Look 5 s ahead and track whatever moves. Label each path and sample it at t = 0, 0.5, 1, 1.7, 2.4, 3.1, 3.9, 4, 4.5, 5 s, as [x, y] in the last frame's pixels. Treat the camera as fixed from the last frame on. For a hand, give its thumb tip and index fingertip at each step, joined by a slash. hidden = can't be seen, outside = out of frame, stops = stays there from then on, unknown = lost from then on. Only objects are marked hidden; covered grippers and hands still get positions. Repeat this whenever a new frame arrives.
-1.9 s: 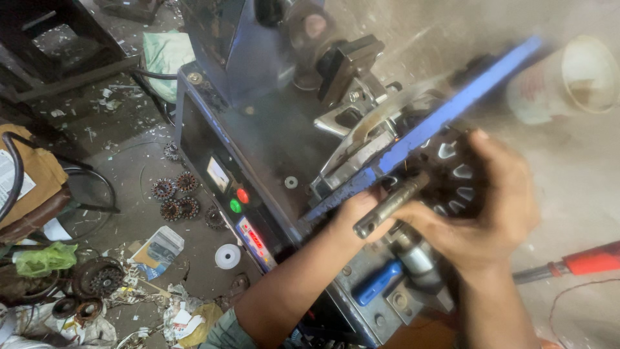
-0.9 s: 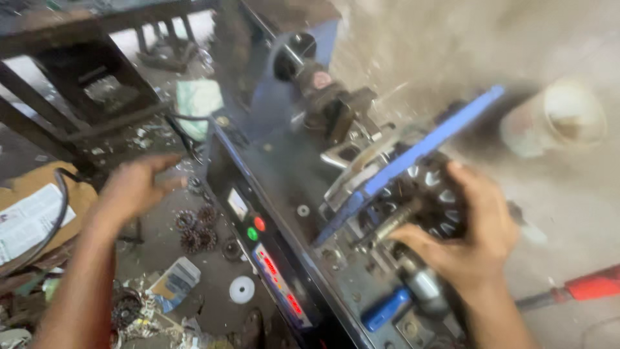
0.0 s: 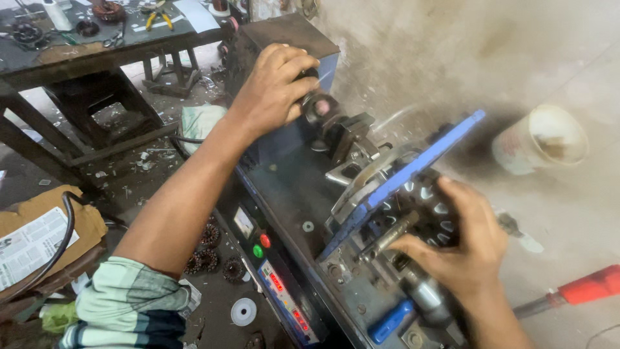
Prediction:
round slotted motor stator with steel shaft: [418, 213] [416, 210] [416, 205] [420, 209] [416, 207] [419, 229] [421, 246] [422, 244] stops
L-shaped perforated metal winding arm: hidden [313, 121] [302, 148] [301, 131] [304, 120] stops
left hand: [305, 104]/[312, 87] [312, 102]/[309, 70] [259, 141]/[286, 124] [270, 157]/[275, 121] [400, 235]/[378, 197] [396, 234]/[384, 194] [408, 242]/[390, 211] [411, 243]/[390, 210] [397, 243]/[396, 232] [407, 245]/[398, 240]
right hand: [388, 241]/[445, 182] [384, 230]/[440, 174] [387, 230]/[444, 172] [386, 238]/[445, 177] [429, 191]/[446, 161] [435, 239]/[462, 219] [427, 262]/[435, 231] [426, 258]/[437, 229] [426, 254]/[437, 225] [425, 257]/[435, 234]

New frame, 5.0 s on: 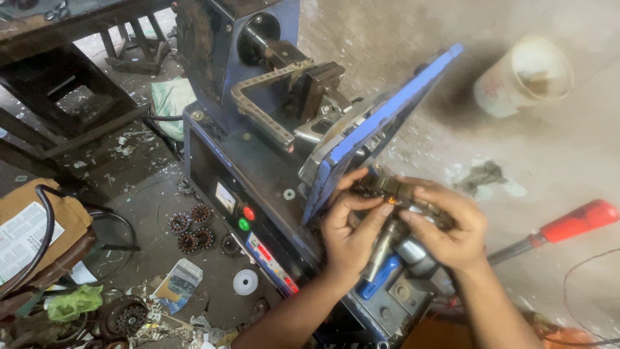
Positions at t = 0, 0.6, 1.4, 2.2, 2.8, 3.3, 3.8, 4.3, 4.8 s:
round slotted motor stator with steel shaft: [403, 202] [401, 199] [418, 177] [416, 173] [416, 174] [414, 172] [404, 170] [401, 165] [400, 166]
left hand: [387, 208]/[378, 203] [388, 208]/[381, 203] [360, 167]/[380, 153] [359, 172]/[366, 171] [366, 181]/[376, 183] [375, 182]/[389, 185] [381, 226]/[382, 196] [276, 207]/[268, 186] [225, 235]/[223, 222]
right hand: [407, 218]/[415, 194] [408, 211]/[420, 188] [427, 170]/[437, 135] [426, 171]/[439, 135] [425, 163]/[410, 152] [423, 161]/[423, 142] [412, 154]/[419, 128] [408, 154]/[417, 127] [400, 147]/[414, 117]

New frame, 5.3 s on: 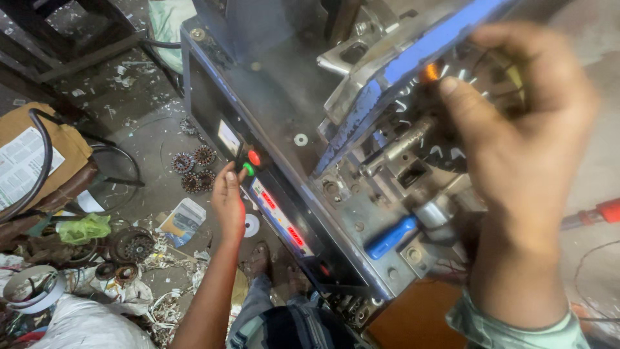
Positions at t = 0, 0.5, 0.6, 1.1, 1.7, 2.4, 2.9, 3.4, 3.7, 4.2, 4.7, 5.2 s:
round slotted motor stator with steel shaft: [449, 111] [450, 111] [450, 110] [454, 108] [455, 112] [459, 112] [462, 112] stops
left hand: [231, 176]/[234, 165] [273, 197]/[271, 192] [340, 214]/[344, 201] [401, 98]/[421, 84] [404, 113]/[434, 97] [405, 113]/[430, 97] [396, 105]/[423, 96] [392, 102]/[421, 92] [394, 98]/[426, 92] [395, 103]/[426, 88] [398, 102]/[433, 99] [417, 113]/[434, 102]
right hand: [450, 87]/[480, 50] [453, 87]/[479, 52] [448, 87]/[481, 50] [449, 88]/[481, 43] [449, 86]/[483, 37] [449, 87]/[484, 43] [455, 86]/[490, 39] [452, 85]/[490, 44] [455, 86]/[492, 42] [455, 86]/[494, 37] [456, 81]/[493, 31] [455, 82]/[493, 32]

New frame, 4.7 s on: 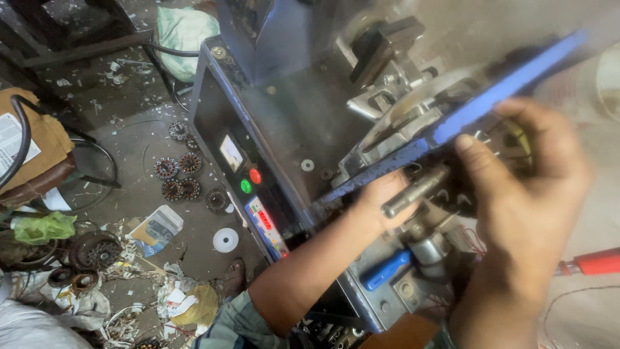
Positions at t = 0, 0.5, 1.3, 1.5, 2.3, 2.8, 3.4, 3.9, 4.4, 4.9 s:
left hand: [400, 143]/[431, 144] [417, 155]/[432, 147] [419, 155]/[435, 149] [419, 155]/[435, 151] [405, 144]/[429, 136] [403, 143]/[429, 137] [396, 142]/[429, 137] [416, 157]/[432, 144] [404, 151]/[428, 142] [368, 301]/[404, 304]
right hand: [462, 137]/[499, 102] [461, 139]/[499, 103] [461, 140]/[498, 105] [462, 142]/[498, 109] [460, 140]/[498, 102] [461, 141]/[497, 104] [458, 143]/[494, 107] [459, 146]/[490, 112] stops

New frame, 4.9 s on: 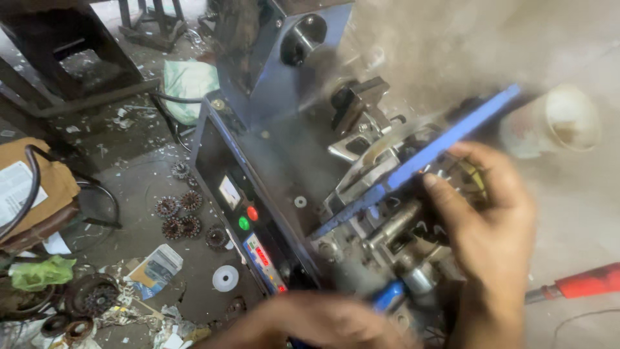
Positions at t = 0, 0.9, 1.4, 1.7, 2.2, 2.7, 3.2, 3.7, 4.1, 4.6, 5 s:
round slotted motor stator with steel shaft: [432, 197] [422, 193] [423, 198] [424, 199] [424, 200] [418, 190] [417, 185] [416, 186] [416, 187] [418, 184] [417, 182]
L-shaped perforated metal winding arm: hidden hidden hidden hidden hidden [392, 38] [387, 33] [332, 88] [386, 53] stops
left hand: [362, 336]/[398, 338] [298, 61]/[320, 38] [299, 60]/[317, 40] [300, 60]/[320, 37] [299, 60]/[315, 40] [311, 48]/[337, 8] outside outside [276, 117]/[259, 101] [372, 259]/[376, 242] [405, 219]/[385, 165]
right hand: [430, 182]/[451, 151] [423, 178]/[439, 146] [422, 183]/[440, 151] [424, 186]/[441, 153] [424, 186]/[439, 153] [419, 171]/[438, 138] [420, 165]/[438, 131] [421, 168]/[436, 134] [419, 168]/[433, 135] [418, 166]/[434, 132] [421, 165]/[432, 130]

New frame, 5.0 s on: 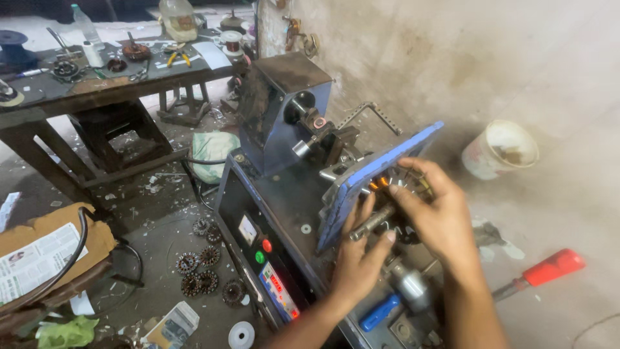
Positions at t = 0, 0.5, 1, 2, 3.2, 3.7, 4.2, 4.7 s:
round slotted motor stator with steel shaft: [396, 205] [405, 229] [418, 236] [428, 243] [407, 226] [422, 230] stops
left hand: [392, 237]/[371, 195] [381, 244]/[390, 220] [396, 227]/[400, 205] [417, 238]/[418, 227] [370, 209]/[395, 203] [376, 224]/[390, 218] [382, 229]/[392, 225] [382, 231]/[392, 228]
right hand: [395, 190]/[400, 163] [420, 238]/[443, 217] [437, 239]/[446, 221] [458, 238]/[460, 223] [423, 207]/[425, 190] [432, 201]/[434, 184] [427, 197]/[428, 184] [427, 199]/[430, 184]

